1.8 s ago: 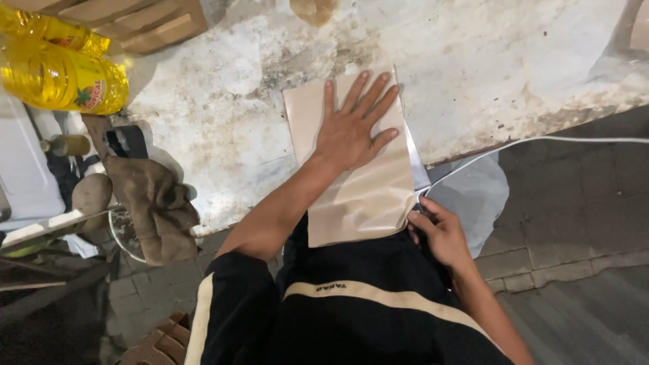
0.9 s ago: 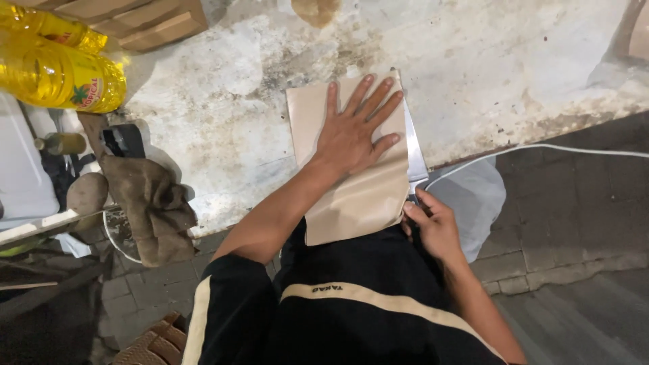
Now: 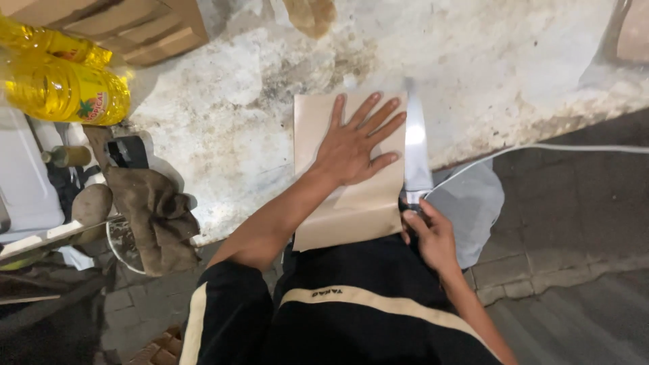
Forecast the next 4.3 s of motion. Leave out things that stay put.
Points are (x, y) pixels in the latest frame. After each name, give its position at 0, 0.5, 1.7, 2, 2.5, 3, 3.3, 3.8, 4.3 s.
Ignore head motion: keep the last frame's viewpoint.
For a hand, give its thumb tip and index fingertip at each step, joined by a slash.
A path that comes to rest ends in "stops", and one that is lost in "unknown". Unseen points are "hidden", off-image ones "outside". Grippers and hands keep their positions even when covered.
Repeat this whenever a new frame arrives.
chef's knife with black handle: (417, 165) (478, 150) (411, 70) stops
large brown paper sheet: (349, 170) (334, 185) (336, 207) (335, 219) (305, 237) (287, 273) (278, 274) (299, 253) (363, 149)
left hand: (397, 155)/(405, 115) (378, 143)/(385, 105) (321, 140)/(327, 119) (325, 138)/(331, 134) (382, 128)/(383, 127) (375, 124)/(376, 127) (351, 99)/(351, 105) (378, 111)/(373, 80) (395, 173)/(391, 175)
right hand: (408, 207)/(403, 197) (455, 214)/(475, 190) (419, 119)/(425, 99) (394, 125)/(396, 115) (386, 130)/(394, 123) (388, 133)/(393, 135) (400, 157)/(401, 159) (400, 139)/(402, 139) (421, 130)/(424, 137)

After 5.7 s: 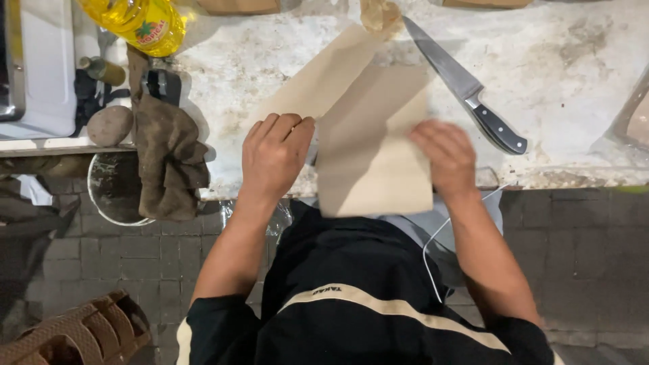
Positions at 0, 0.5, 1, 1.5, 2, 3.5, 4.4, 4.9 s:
large brown paper sheet: (316, 81) (319, 76) (311, 68) stops
brown paper sheet with glossy back: (375, 142) (377, 105) (405, 108) (431, 168) (379, 133) (379, 104) stops
left hand: (307, 124)/(311, 126) (330, 127)/(330, 130) (393, 175)/(394, 169) (381, 132)/(374, 88) (340, 166)/(354, 154) (338, 150)/(331, 136) (339, 151)/(337, 135) (347, 157)/(345, 126)
right hand: (419, 143)/(410, 136) (369, 149)/(366, 134) (436, 141)/(441, 125) (502, 185)/(481, 169) (433, 172)/(422, 162) (426, 143)/(441, 147) (422, 147)/(436, 151) (394, 147)/(407, 118)

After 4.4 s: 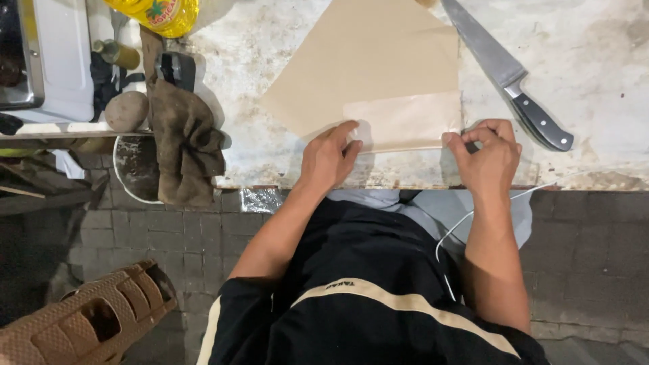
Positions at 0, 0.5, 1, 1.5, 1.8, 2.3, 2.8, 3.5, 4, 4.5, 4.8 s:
chef's knife with black handle: (506, 72) (506, 72) (506, 72) (506, 72) (508, 77) (492, 190) (474, 222) (458, 174) (453, 180) (456, 173) (456, 173)
large brown paper sheet: (327, 66) (327, 66) (327, 66) (321, 95) (319, 105) (318, 120) (327, 114) stops
brown paper sheet with glossy back: (401, 89) (401, 87) (400, 87) (386, 88) (388, 101) (381, 95) (387, 94) (397, 98) (399, 110) stops
left hand: (357, 141)/(355, 124) (365, 148)/(365, 114) (365, 152)/(362, 110) (401, 176)/(371, 131) (381, 157)/(389, 125) (406, 143)/(394, 98) (405, 155)/(411, 109) (445, 132)/(455, 84) (449, 145)/(463, 104) (448, 149)/(462, 102) (450, 149)/(460, 93)
right hand: (448, 138)/(464, 143) (418, 139)/(433, 109) (407, 137)/(418, 98) (505, 139)/(548, 109) (512, 125)/(530, 99) (490, 245)/(502, 226) (482, 277)/(487, 258) (444, 227)/(454, 205) (428, 227)/(424, 218) (430, 213)/(423, 213) (430, 212)/(422, 214)

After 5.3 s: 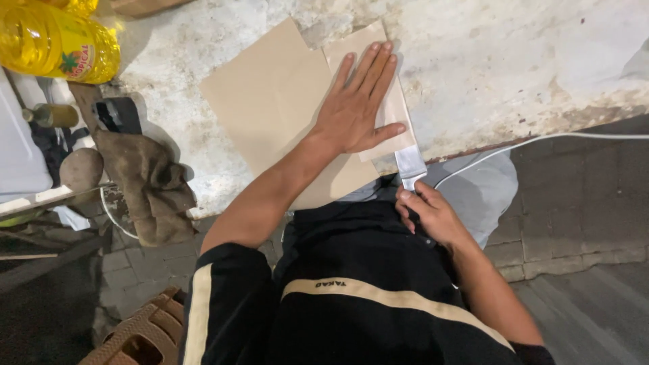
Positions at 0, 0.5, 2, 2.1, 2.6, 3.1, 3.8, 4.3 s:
chef's knife with black handle: (408, 157) (419, 161) (489, 125) (475, 139) (465, 139) (443, 143) (447, 122) (442, 74)
brown paper sheet with glossy back: (345, 96) (344, 96) (349, 124) (353, 133) (351, 130) (351, 136) (354, 126) (357, 130)
narrow brown paper strip: hidden hidden (393, 124) (396, 133) (382, 132) (334, 36) outside outside
left hand: (408, 127)/(394, 59) (408, 129)/(396, 58) (412, 132)/(407, 71) (412, 133)/(406, 71) (387, 109)/(388, 85) (322, 16)/outside (374, 110)/(371, 44) (373, 108)/(367, 51)
right hand: (402, 192)/(401, 201) (411, 197)/(419, 214) (449, 172)/(444, 192) (448, 175)/(443, 196) (458, 192)/(460, 179) (449, 196)/(443, 185) (456, 178)/(469, 146) (466, 124)/(475, 92)

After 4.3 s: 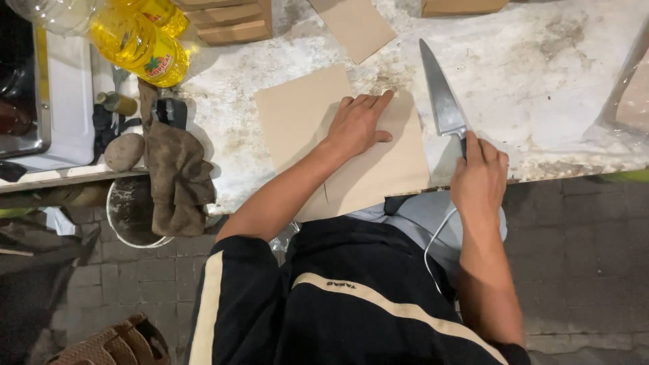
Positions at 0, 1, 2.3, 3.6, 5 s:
brown paper sheet with glossy back: (373, 152) (397, 138) (372, 143) (381, 145) (379, 144)
left hand: (388, 138)/(389, 94) (389, 124)/(374, 64) (321, 118)/(337, 118) (364, 167)/(375, 156) (355, 169)/(373, 155)
right hand: (463, 161)/(471, 134) (460, 152)/(463, 146) (412, 160)/(425, 138) (397, 171)/(409, 155) (398, 203)/(409, 214)

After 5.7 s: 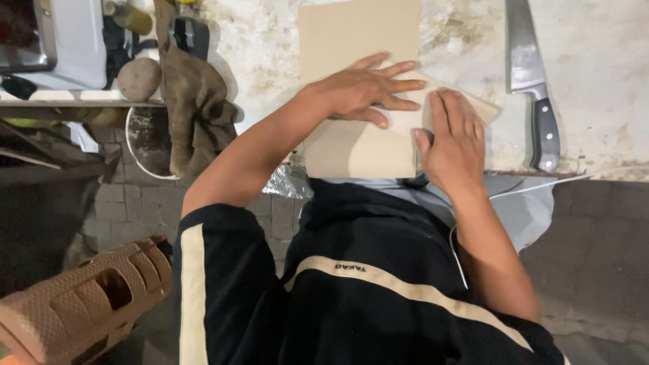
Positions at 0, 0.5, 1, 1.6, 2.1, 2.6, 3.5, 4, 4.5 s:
chef's knife with black handle: (528, 73) (528, 73) (528, 73) (528, 73) (523, 87) (533, 209) (479, 187) (468, 181) (471, 182)
brown paper sheet with glossy back: (426, 109) (420, 106) (427, 109) (433, 115) (418, 111) (415, 96) (451, 114) (456, 109) (460, 107)
left hand: (387, 129)/(417, 111) (362, 118)/(396, 52) (403, 115)/(422, 79) (400, 118)/(417, 74) (458, 148)/(456, 105) (447, 146)/(466, 131) (477, 157)/(477, 111) (482, 161)/(497, 110) (483, 160)/(499, 110)
right hand: (416, 133)/(434, 95) (417, 136)/(433, 98) (420, 138)/(446, 105) (485, 157)/(522, 138) (529, 150)/(550, 127) (523, 259)/(540, 238) (472, 247)/(491, 218) (450, 214)/(462, 203) (448, 216)/(458, 204)

